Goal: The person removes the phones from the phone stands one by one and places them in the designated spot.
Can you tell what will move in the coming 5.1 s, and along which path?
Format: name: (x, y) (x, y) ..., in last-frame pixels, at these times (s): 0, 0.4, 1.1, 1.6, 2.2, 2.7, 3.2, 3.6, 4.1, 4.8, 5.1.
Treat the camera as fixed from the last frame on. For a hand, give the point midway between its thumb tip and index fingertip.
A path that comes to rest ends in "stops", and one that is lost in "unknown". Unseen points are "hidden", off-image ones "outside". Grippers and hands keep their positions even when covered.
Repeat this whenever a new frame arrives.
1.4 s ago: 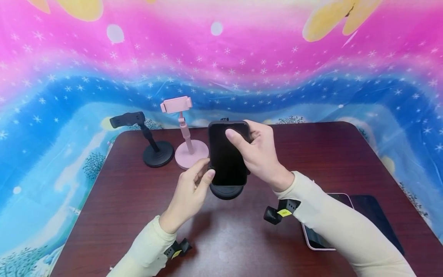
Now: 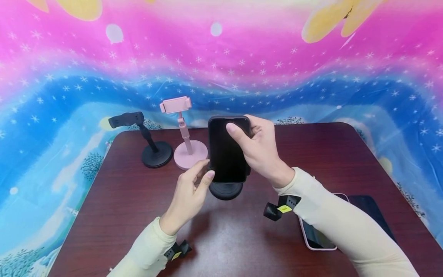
black smartphone: (229, 150) (229, 149) (229, 147) (230, 145) (231, 142) (232, 140) (232, 139) (232, 137) (236, 129) (247, 119) (248, 122)
right hand: (228, 127) (227, 126) (228, 124) (229, 122) (229, 118) (230, 115) (231, 115) (233, 113) (242, 100) (255, 87) (254, 92)

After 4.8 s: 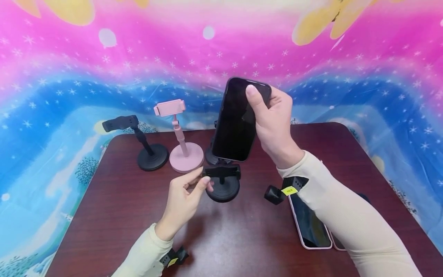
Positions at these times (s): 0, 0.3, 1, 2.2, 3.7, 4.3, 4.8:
black smartphone: (239, 120) (240, 123) (246, 124) (245, 149) (251, 161) (256, 163) (262, 164)
black phone stand with round base: (222, 182) (222, 181) (221, 181) (221, 181) (223, 180) (226, 179) (230, 175)
left hand: (212, 176) (212, 177) (212, 174) (213, 169) (217, 168) (220, 165) (222, 161)
right hand: (247, 89) (245, 94) (250, 94) (245, 120) (252, 135) (257, 136) (263, 136)

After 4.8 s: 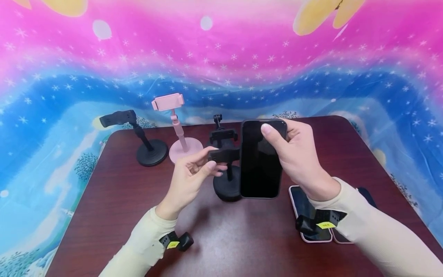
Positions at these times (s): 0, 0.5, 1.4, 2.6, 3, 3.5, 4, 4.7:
black smartphone: (262, 159) (269, 159) (281, 163) (292, 170) (297, 172) (297, 174) (293, 177) (292, 180)
black phone stand with round base: (229, 171) (233, 163) (239, 156) (248, 145) (251, 142) (252, 140) stops
left hand: (221, 156) (225, 149) (233, 139) (245, 126) (250, 121) (252, 117) stops
right hand: (263, 131) (271, 132) (283, 137) (294, 145) (300, 149) (299, 152) (303, 159) (301, 162)

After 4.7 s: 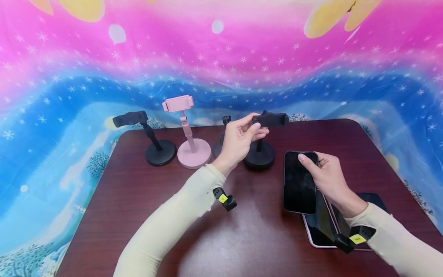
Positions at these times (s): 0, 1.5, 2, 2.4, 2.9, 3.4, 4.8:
black smartphone: (300, 182) (298, 188) (298, 191) (296, 194) (294, 198) (292, 203) (288, 214)
right hand: (311, 165) (298, 168) (301, 173) (298, 175) (292, 177) (290, 182) (286, 196)

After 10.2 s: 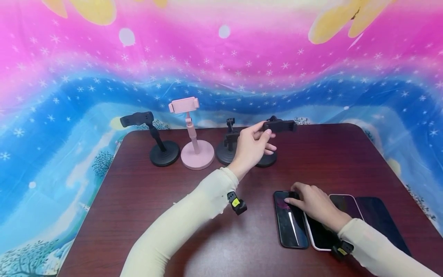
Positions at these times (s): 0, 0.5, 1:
left hand: (272, 124) (269, 129) (269, 141)
right hand: (290, 196) (290, 193) (290, 185)

